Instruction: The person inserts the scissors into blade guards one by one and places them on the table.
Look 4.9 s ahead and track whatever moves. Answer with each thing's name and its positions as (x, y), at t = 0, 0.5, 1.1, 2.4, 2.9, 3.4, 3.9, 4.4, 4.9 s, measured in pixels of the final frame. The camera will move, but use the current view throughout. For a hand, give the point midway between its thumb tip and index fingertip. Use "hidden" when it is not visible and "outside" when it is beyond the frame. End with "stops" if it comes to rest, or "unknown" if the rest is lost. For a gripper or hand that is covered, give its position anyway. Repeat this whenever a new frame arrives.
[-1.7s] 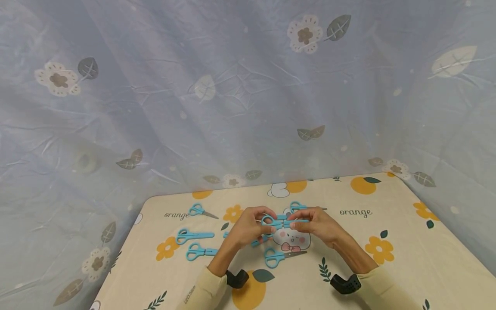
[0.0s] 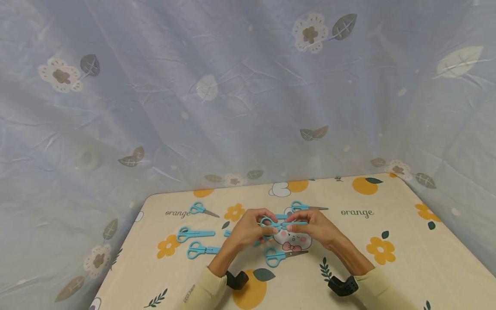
blue scissors with blade guard: (278, 225) (278, 227) (274, 228) (254, 248) (251, 256) (247, 263) (244, 263) stops
left hand: (277, 227) (276, 227) (271, 226) (242, 244) (230, 256) (225, 261) (222, 263) (216, 261) (221, 250)
right hand: (286, 224) (286, 225) (289, 224) (302, 228) (310, 227) (313, 229) stops

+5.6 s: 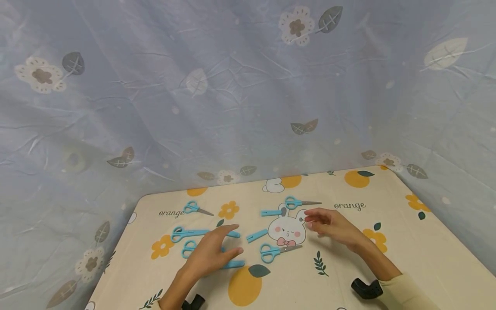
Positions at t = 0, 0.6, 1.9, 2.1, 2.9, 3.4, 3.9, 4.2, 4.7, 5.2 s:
blue-handled scissors: (277, 251) (277, 251) (277, 251) (278, 250) (275, 251) (269, 249) (262, 247) (256, 243) (251, 242) (251, 241)
left hand: (240, 236) (257, 237) (274, 250) (274, 251) (268, 256) (265, 253) (258, 244) (252, 241) (247, 239) (246, 239)
right hand: (305, 219) (301, 217) (300, 217) (300, 217) (300, 218) (296, 215) (288, 212) (285, 210) (279, 209) (274, 209)

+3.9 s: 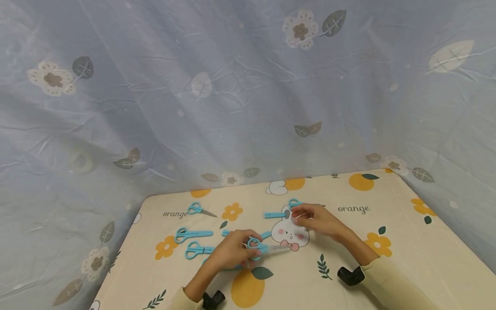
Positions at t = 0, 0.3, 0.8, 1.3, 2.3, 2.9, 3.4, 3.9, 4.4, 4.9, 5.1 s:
blue-handled scissors: (265, 249) (258, 245) (254, 244) (253, 243) (253, 243) (252, 242) (252, 241) (253, 238) (257, 237) (259, 233) (261, 232)
blue blade guard: (274, 215) (274, 215) (274, 215) (273, 215) (272, 214) (278, 213) (286, 215) (297, 223) (305, 226) stops
left hand: (261, 246) (255, 243) (250, 241) (249, 241) (249, 241) (248, 240) (249, 239) (249, 236) (252, 235) (255, 231) (256, 230)
right hand: (292, 214) (288, 212) (282, 211) (277, 211) (273, 214) (278, 214) (287, 216) (300, 222) (307, 225) stops

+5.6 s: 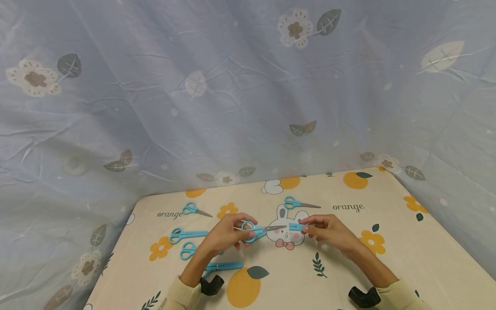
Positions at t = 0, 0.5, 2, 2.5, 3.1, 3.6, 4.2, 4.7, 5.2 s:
blue-handled scissors: (260, 230) (263, 231) (269, 233) (271, 233) stops
blue blade guard: (298, 227) (297, 229) (290, 232) (291, 233) (290, 234) stops
left hand: (256, 229) (259, 229) (266, 232) (268, 232) (268, 233) (268, 233) (269, 233) stops
right hand: (301, 226) (300, 227) (293, 230) (294, 231) (292, 232) stops

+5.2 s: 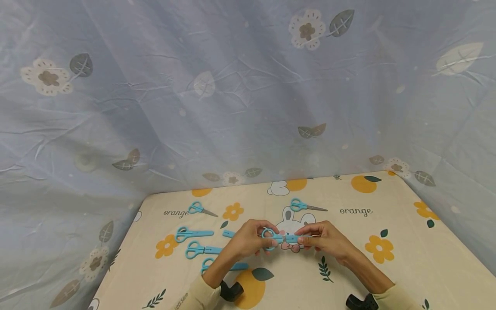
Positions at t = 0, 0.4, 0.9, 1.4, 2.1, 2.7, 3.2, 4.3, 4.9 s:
blue-handled scissors: (279, 239) (280, 240) (280, 242) (280, 243) (279, 245) (277, 248) (276, 252) (274, 257) (274, 258)
blue blade guard: (293, 239) (292, 240) (290, 242) (290, 243) (290, 245) (292, 248) (293, 252) (292, 257) (291, 256)
left hand: (278, 238) (279, 239) (280, 242) (280, 242) (277, 244) (272, 245) (269, 248) stops
right hand: (296, 237) (294, 237) (294, 240) (294, 240) (293, 241) (297, 244) (304, 239) stops

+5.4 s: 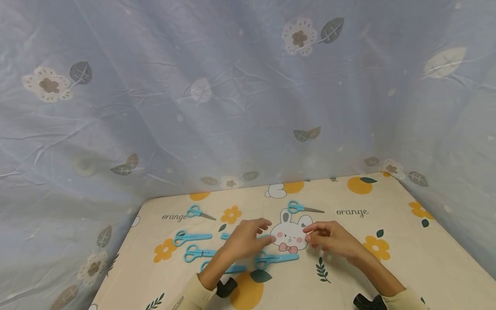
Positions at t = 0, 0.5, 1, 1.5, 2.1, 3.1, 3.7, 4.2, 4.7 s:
left hand: (273, 231) (280, 217) (283, 210) (286, 204) (290, 200) (294, 202) (296, 206) stops
right hand: (304, 234) (299, 224) (303, 222) (306, 225) (307, 226) (307, 228) stops

